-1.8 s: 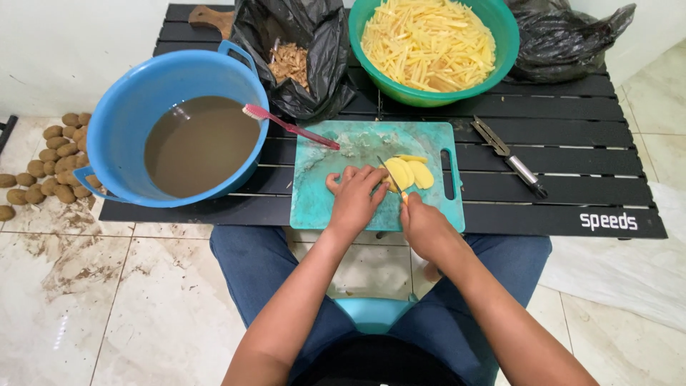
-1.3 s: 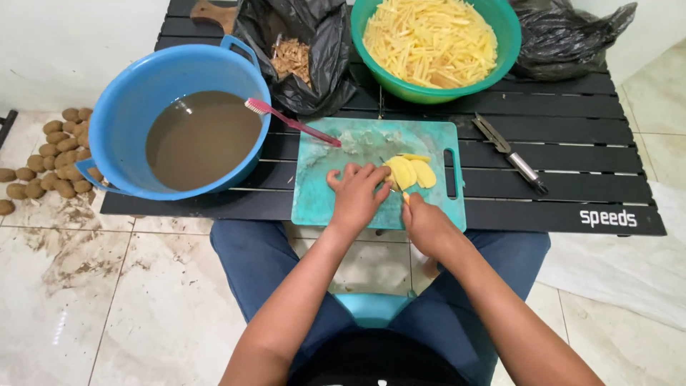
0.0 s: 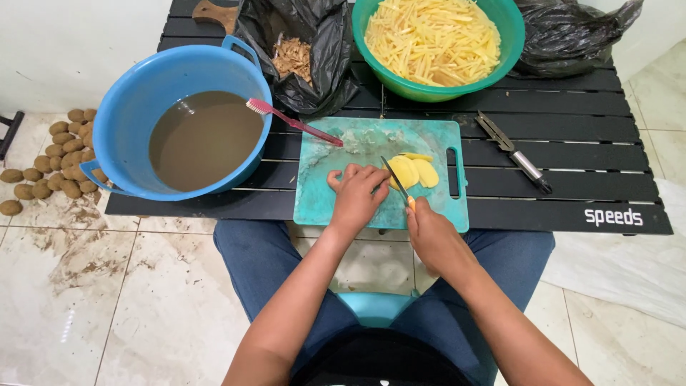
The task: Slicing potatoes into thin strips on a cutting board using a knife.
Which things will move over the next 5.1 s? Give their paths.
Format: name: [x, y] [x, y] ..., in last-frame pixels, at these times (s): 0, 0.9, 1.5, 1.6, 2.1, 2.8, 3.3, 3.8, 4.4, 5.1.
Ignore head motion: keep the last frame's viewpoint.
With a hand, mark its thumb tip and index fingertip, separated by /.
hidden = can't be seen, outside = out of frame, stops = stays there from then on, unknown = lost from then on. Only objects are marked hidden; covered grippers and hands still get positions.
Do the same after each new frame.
orange-handled knife: [405, 193] [405, 190] [403, 190] [403, 189] [397, 187] [410, 202] [416, 210] [433, 238] [437, 229] [412, 213]
left hand: [386, 183]/[388, 179] [387, 182]/[387, 180] [386, 182]/[388, 180] [386, 181]/[388, 179] [388, 185]/[387, 179] [395, 189]/[388, 187] [399, 195]/[390, 193] [397, 194]/[389, 192] [384, 192]/[383, 183] [378, 195]/[369, 197]
right hand: [410, 213]/[414, 213] [411, 210]/[415, 208] [408, 210]/[412, 213] [407, 208]/[412, 214] [400, 201]/[406, 206] [412, 217]/[417, 224] [417, 229]/[422, 235] [438, 261]/[444, 272] [441, 243]/[448, 257] [420, 229]/[416, 230]

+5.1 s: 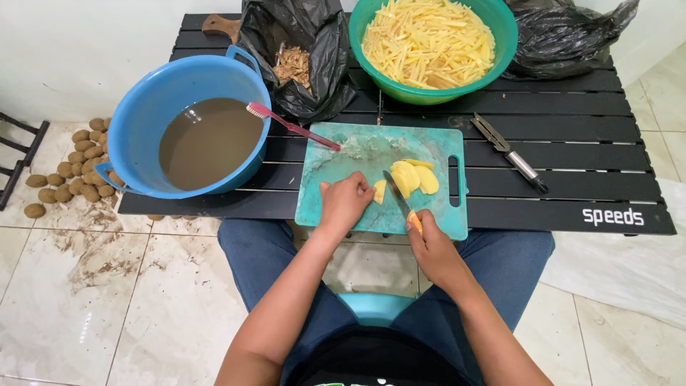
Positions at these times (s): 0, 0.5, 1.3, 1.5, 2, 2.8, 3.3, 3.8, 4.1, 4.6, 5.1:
orange-handled knife: [406, 210] [405, 211] [426, 219] [435, 210] [436, 190] [409, 186] [404, 180] [403, 182] [405, 186] [434, 211] [404, 181]
pile of potato slices: [415, 177] [415, 177] [415, 177] [414, 174] [417, 163] [414, 156] stops
left hand: [374, 193]/[365, 195] [383, 200]/[377, 185] [383, 198]/[381, 185] [383, 198]/[382, 186] [391, 237]/[385, 182] [390, 192]/[384, 178] [387, 192]/[382, 180] stops
right hand: [414, 225]/[411, 227] [409, 226]/[408, 222] [432, 236]/[431, 229] [440, 224]/[438, 216] [443, 199]/[441, 194] [416, 200]/[415, 191] [411, 191]/[409, 186] [412, 191]/[404, 189] [418, 196]/[405, 187] [445, 219]/[437, 204] [411, 187]/[402, 181]

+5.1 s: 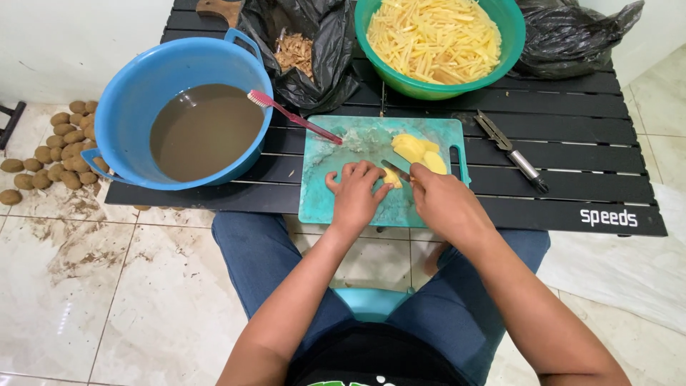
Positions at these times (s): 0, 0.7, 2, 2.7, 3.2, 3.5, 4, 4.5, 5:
orange-handled knife: [409, 178] [426, 204] [422, 203] [409, 188] [418, 200] [434, 209] [434, 196] [425, 203] [423, 194]
small peeled potato piece: [391, 178] [392, 177] [391, 176] [391, 175] [393, 175] [392, 176] [397, 175] [383, 175] [394, 77]
left hand: [388, 187]/[382, 179] [389, 185]/[382, 179] [385, 182]/[380, 181] [385, 181]/[381, 181] [384, 183]/[379, 183] [383, 183]/[378, 183] [384, 181]/[386, 179] [391, 180]/[385, 172] [410, 81]/[404, 78]
right hand: [418, 185]/[407, 178] [438, 216]/[426, 204] [434, 215]/[424, 202] [416, 200]/[409, 191] [428, 213]/[416, 207] [451, 224]/[442, 211] [445, 197]/[440, 193] [434, 208]/[429, 200] [430, 201]/[427, 193]

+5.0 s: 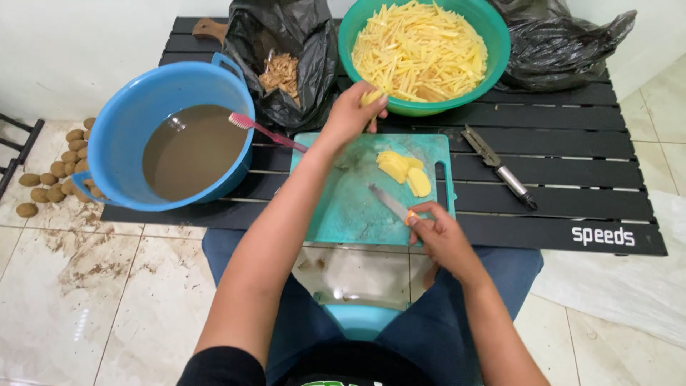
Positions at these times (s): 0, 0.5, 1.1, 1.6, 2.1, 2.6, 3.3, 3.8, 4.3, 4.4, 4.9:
orange-handled knife: [403, 212] [405, 212] [404, 211] [402, 211] [408, 214] [440, 217] [400, 212] [384, 189] [380, 188] [380, 189] [393, 216]
small peeled potato piece: [372, 96] [422, 58] hidden hidden hidden hidden hidden hidden hidden hidden hidden
half-round potato slice: hidden hidden hidden hidden hidden [397, 171] [364, 195] [369, 191] stops
left hand: [387, 100]/[382, 97] [431, 64]/[430, 73] [427, 103]/[435, 51] [406, 71]/[413, 47] [431, 98]/[435, 89] [392, 180]/[399, 176] [358, 212]/[357, 197] [368, 208]/[366, 195] stops
right hand: [410, 219]/[408, 211] [414, 217]/[407, 216] [413, 217]/[406, 216] [411, 218]/[406, 217] [416, 219]/[409, 216] [451, 227]/[449, 218] [406, 225]/[404, 213] [388, 196]/[383, 188] [384, 196]/[381, 188] [382, 199]/[379, 191] [398, 228]/[395, 217]

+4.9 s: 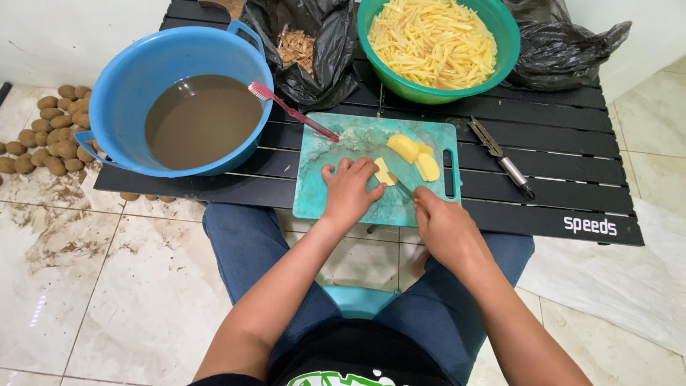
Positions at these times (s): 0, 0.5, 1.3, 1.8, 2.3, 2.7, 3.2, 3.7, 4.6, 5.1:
orange-handled knife: [413, 195] [426, 194] [404, 183] [426, 210] [402, 174] [402, 180] [423, 210] [395, 176] [404, 188] [426, 210]
right hand: [419, 206]/[413, 197] [436, 206]/[431, 195] [412, 193]/[404, 186] [433, 223]/[427, 214] [407, 184]/[401, 175] [412, 191]/[402, 181] [431, 225]/[425, 211] [402, 188]/[397, 178] [412, 199]/[404, 188] [436, 224]/[428, 212]

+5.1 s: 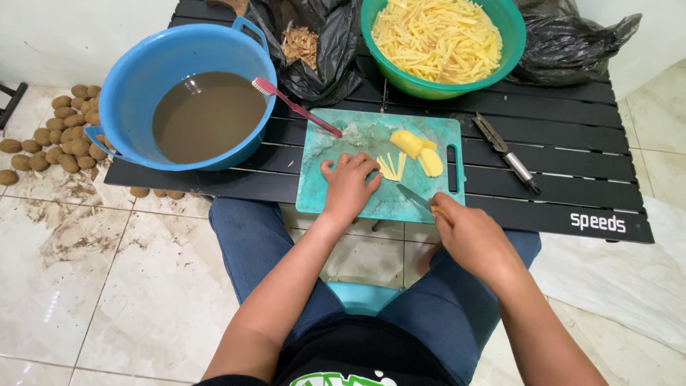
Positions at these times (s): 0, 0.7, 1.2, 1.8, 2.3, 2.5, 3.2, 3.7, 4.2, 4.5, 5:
orange-handled knife: [428, 205] [404, 182] [423, 205] [403, 181] [406, 189] [412, 196] [446, 190] [424, 186] [428, 180] [427, 174] [442, 159]
half-round potato slice: [390, 166] [390, 167] [391, 167] [390, 166] [390, 167] [391, 168] [396, 167] [398, 164] [400, 158] [401, 152] [387, 141]
left hand: [379, 175]/[376, 173] [378, 174]/[377, 173] [378, 175]/[377, 175] [378, 174]/[377, 173] [379, 174]/[377, 175] [378, 173]/[376, 175] [380, 178]/[386, 168] [380, 173]/[383, 157] [389, 153]/[386, 147] [398, 142]/[380, 135] [374, 131]/[393, 132]
right hand: [437, 218]/[430, 207] [411, 191]/[401, 181] [433, 220]/[421, 211] [409, 191]/[403, 185] [412, 201]/[403, 192] [419, 208]/[411, 196] [459, 195]/[454, 188] [437, 189]/[431, 183] [437, 182]/[432, 176] [436, 184]/[432, 172] [438, 181]/[446, 158]

